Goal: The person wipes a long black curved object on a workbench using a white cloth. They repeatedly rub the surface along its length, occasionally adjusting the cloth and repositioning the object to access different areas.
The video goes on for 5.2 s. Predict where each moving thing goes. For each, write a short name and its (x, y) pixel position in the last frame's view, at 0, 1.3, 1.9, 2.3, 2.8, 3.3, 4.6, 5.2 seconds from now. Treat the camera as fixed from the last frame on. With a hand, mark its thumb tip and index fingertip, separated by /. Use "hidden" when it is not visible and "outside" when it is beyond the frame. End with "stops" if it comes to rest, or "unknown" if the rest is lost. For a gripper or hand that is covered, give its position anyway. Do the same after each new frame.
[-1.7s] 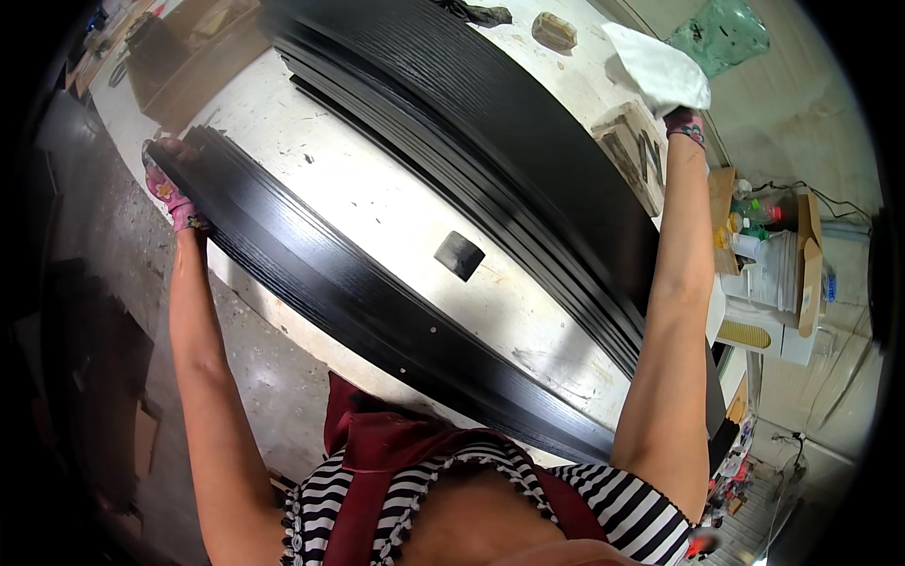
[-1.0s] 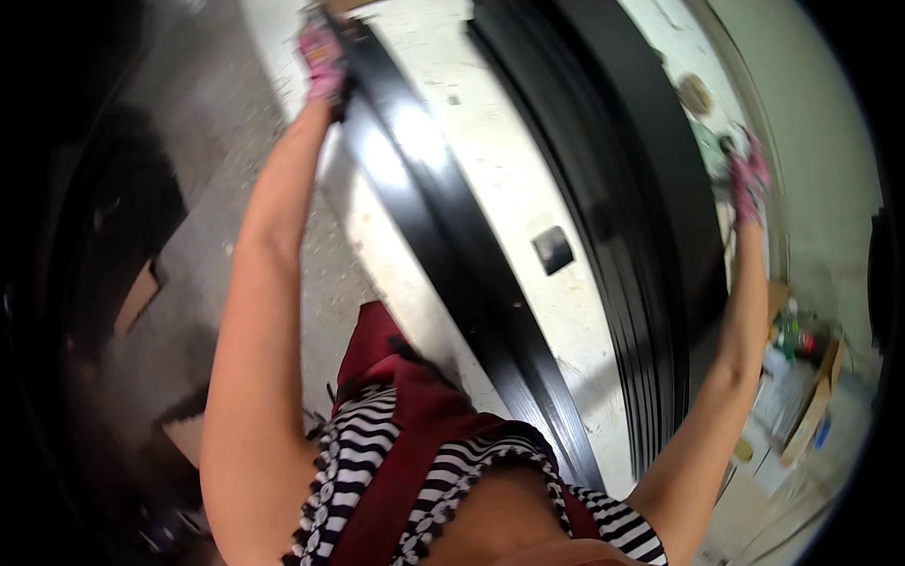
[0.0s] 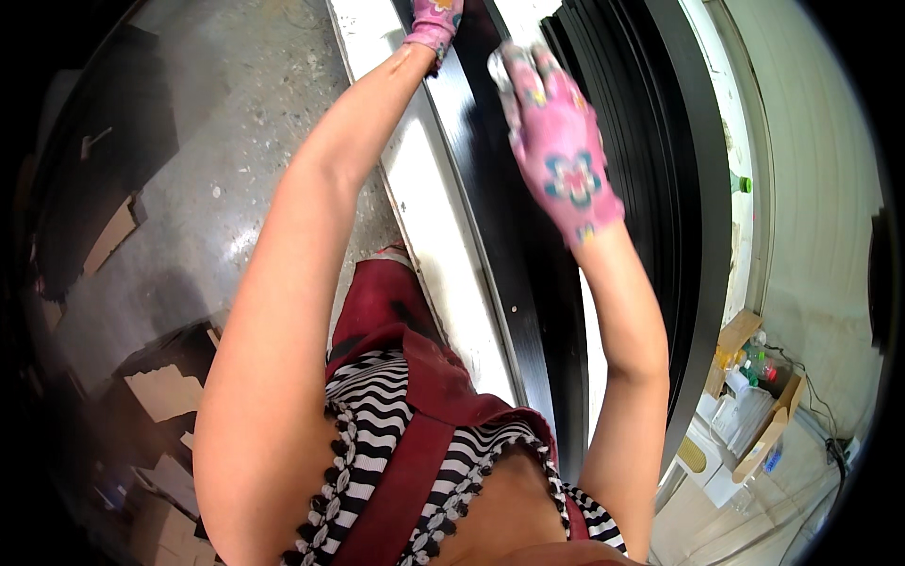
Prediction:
white cloth: (505, 74) hidden (574, 349) (563, 302) (591, 434) (575, 348) (578, 417) (572, 486)
long black board: (526, 262) (524, 265) (506, 247) (474, 218) (497, 266) (545, 370) (537, 383) (519, 352)
left hand: outside outside outside outside outside (520, 263)/(556, 260) (526, 261)/(553, 266) (518, 242)/(545, 248)
right hand: (517, 95)/(512, 50) outside (568, 371)/(581, 345) (555, 339)/(566, 306) (565, 438)/(574, 424) (534, 317)/(548, 295) (561, 419)/(562, 399) (552, 461)/(571, 454)

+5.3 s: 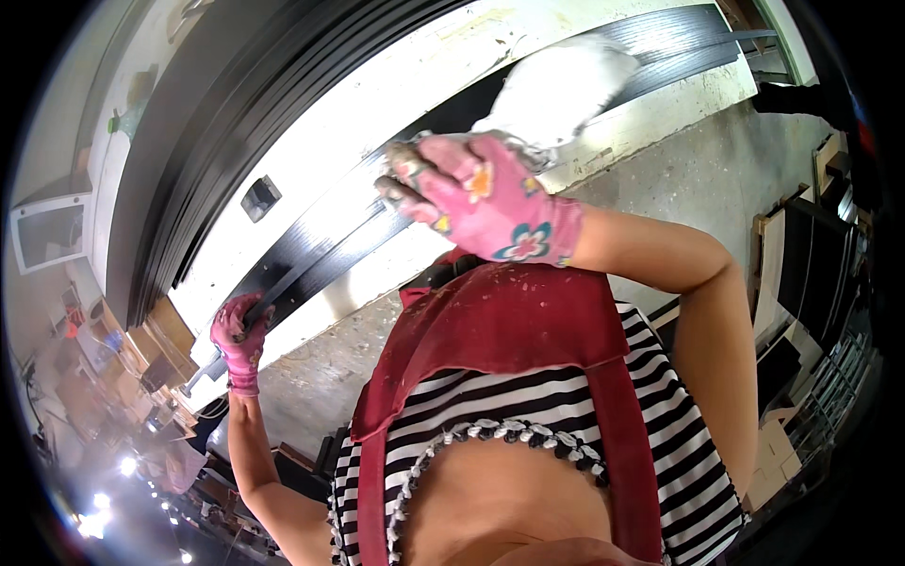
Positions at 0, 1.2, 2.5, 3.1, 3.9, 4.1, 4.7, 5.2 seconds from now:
white cloth: (552, 96) (576, 95) (763, 31) (700, 41) (563, 100) (688, 48) (643, 83) (602, 116)
long black board: (424, 173) (403, 181) (435, 153) (464, 137) (448, 151) (442, 152) (390, 183) (418, 170)
right hand: (508, 163)/(481, 135) (484, 179)/(461, 145) (774, 49)/(770, 28) (702, 61)/(692, 26) (602, 99)/(576, 64) (703, 66)/(682, 36) (286, 307)/(278, 296) (628, 70)/(608, 48)

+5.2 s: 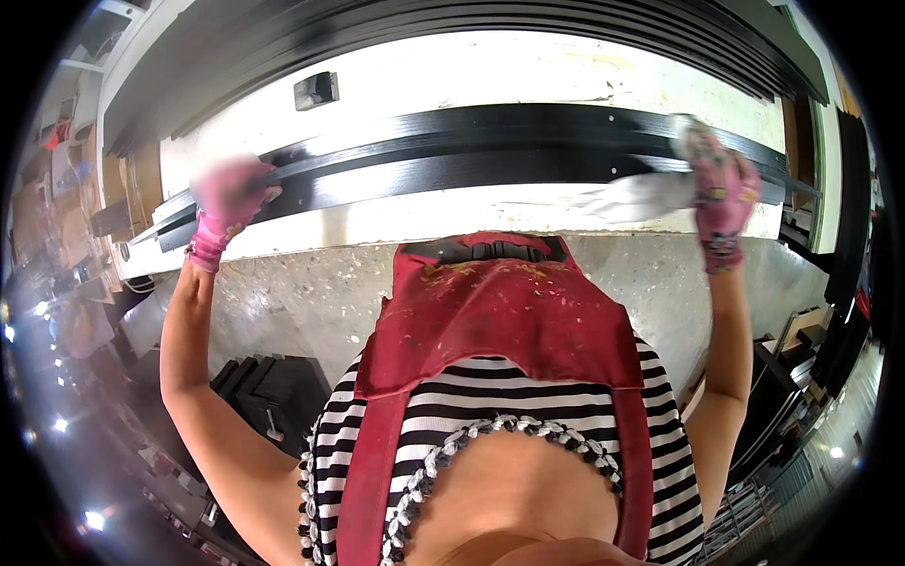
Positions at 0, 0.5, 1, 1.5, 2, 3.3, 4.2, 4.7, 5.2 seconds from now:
white cloth: (662, 187) (760, 199) (717, 183) (600, 129) (550, 112) (499, 132) hidden outside hidden
long black board: (481, 146) (504, 124) (492, 128) (484, 131) (452, 134) (373, 133) (369, 153) (335, 158) (346, 153)
left hand: (271, 194)/(270, 171) (261, 180)/(261, 146) (324, 187)/(302, 111) (427, 172)/(411, 86) (429, 168)/(408, 80) (442, 175)/(427, 76) (401, 156)/(387, 100) stops
right hand: (700, 165)/(697, 140) (783, 202)/(790, 190) (742, 189)/(753, 162) (597, 160)/(587, 141) (561, 136)/(555, 116) (531, 161)/(508, 123) unknown

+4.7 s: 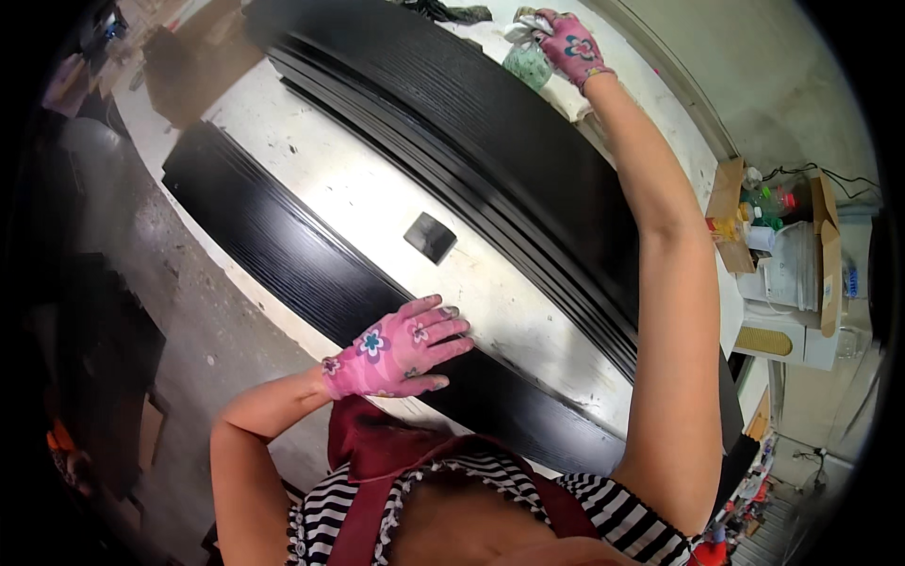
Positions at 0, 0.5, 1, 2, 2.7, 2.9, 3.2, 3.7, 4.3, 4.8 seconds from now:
white cloth: (529, 28) (677, 60) (622, 47) (455, 380) (576, 451) (517, 412) (601, 450) (521, 380) (555, 401) (426, 335)
long black board: (396, 328) (407, 335) (403, 330) (495, 396) (515, 402) (519, 406) (512, 401) (509, 399) (512, 398) (494, 380)
green plastic bottle: (527, 62) (596, 47) (540, 39) hidden (533, 52) stops
left hand: (446, 381)/(472, 342) (445, 379)/(471, 344) (444, 376)/(469, 343) (433, 350)/(464, 325) (424, 343)/(459, 321) (429, 345)/(464, 323) (429, 345)/(462, 325) (429, 346)/(462, 323) (428, 345)/(460, 322) (414, 304)/(449, 295)
right hand: (533, 32)/(533, 13) (673, 43)/(662, 29) (623, 36)/(615, 25) (489, 410)/(494, 376) (580, 461)/(583, 450) (536, 443)/(539, 431) (599, 452)/(608, 442) (540, 399)/(544, 385) (565, 418)/(574, 404) (426, 363)/(431, 349)

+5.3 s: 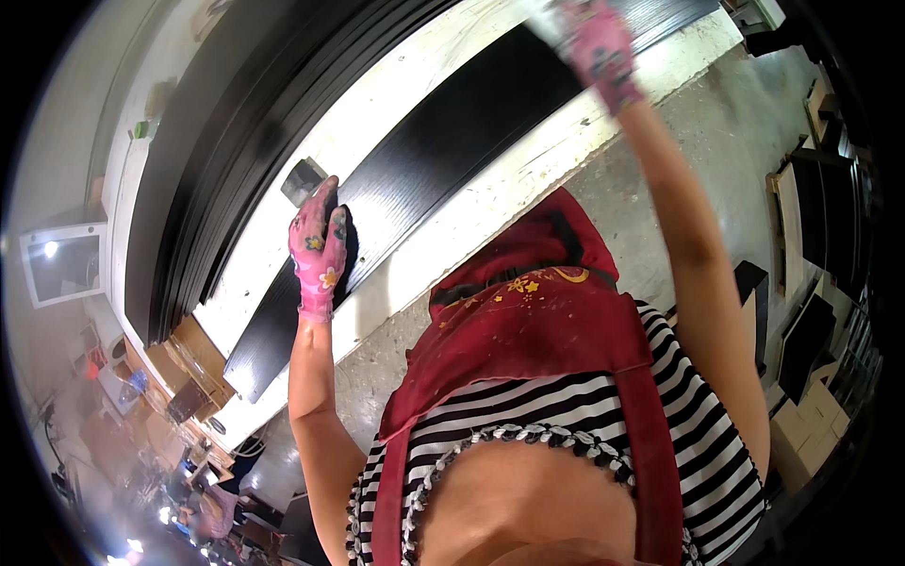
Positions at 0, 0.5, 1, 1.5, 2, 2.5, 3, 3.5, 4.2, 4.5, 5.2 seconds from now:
white cloth: (549, 20) (547, 47) (510, 84) outside outside (559, 77) (426, 158) (484, 214) (464, 220) (467, 219) (512, 187)
long black board: (438, 144) (451, 124) (500, 79) (500, 83) (490, 102) (460, 120) (456, 120) (442, 137) (449, 138) (449, 137) (473, 132)
left hand: (339, 210)/(333, 183) (335, 222)/(319, 193) (412, 227)/(381, 134) (399, 235)/(370, 144) (406, 238)/(373, 146) (377, 221)/(346, 155) (349, 208)/(344, 168) (383, 233)/(351, 154) (362, 217)/(355, 178) (368, 227)/(356, 186) (362, 259)/(362, 219)
right hand: (552, 31)/(549, 7) (586, 44)/(569, 35) (514, 138)/(495, 113) outside (606, 27)/(598, 0) (570, 59)/(547, 31) (428, 197)/(404, 167) (500, 181)/(485, 166) (480, 191)/(465, 175) (481, 190)/(465, 173) (535, 134)/(526, 120)

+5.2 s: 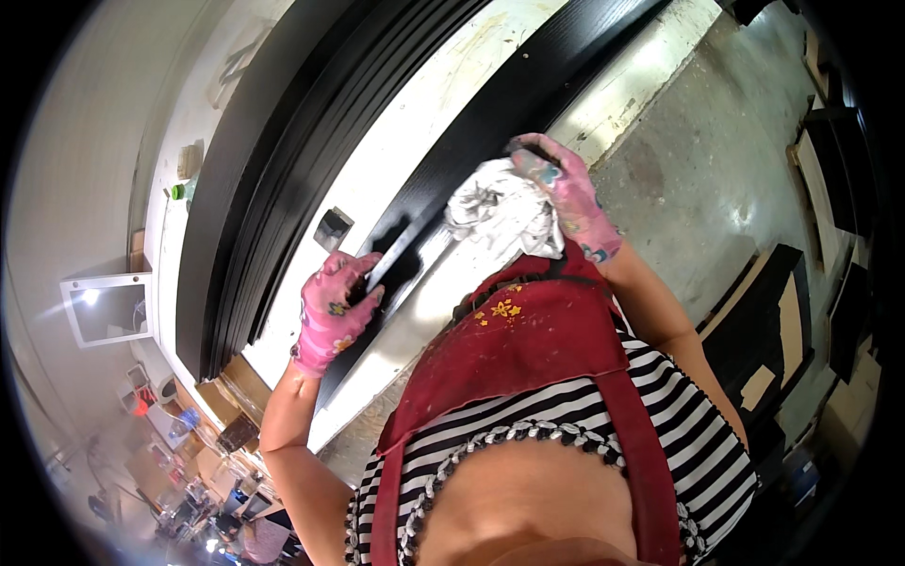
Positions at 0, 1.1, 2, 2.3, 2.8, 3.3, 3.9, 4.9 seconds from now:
white cloth: (502, 212) (450, 133) (555, 7) outside (518, 82) (343, 296) (392, 335) (319, 353)
long black board: (460, 167) (475, 145) (513, 128) (498, 139) (436, 199) (400, 234) (404, 257) (390, 260)
left hand: (379, 293)/(375, 257) (407, 290)/(373, 218) (399, 303)/(368, 245) (405, 304)/(373, 241) (392, 309)/(338, 258) (350, 310)/(306, 287) (354, 297)/(326, 281) (333, 312)/(307, 302)
right hand: (513, 159)/(507, 146) (477, 160)/(462, 126) outside (579, 19)/outside (545, 73)/(525, 32) (388, 257)/(368, 255) (445, 135)/(430, 110) (435, 137)/(426, 111)

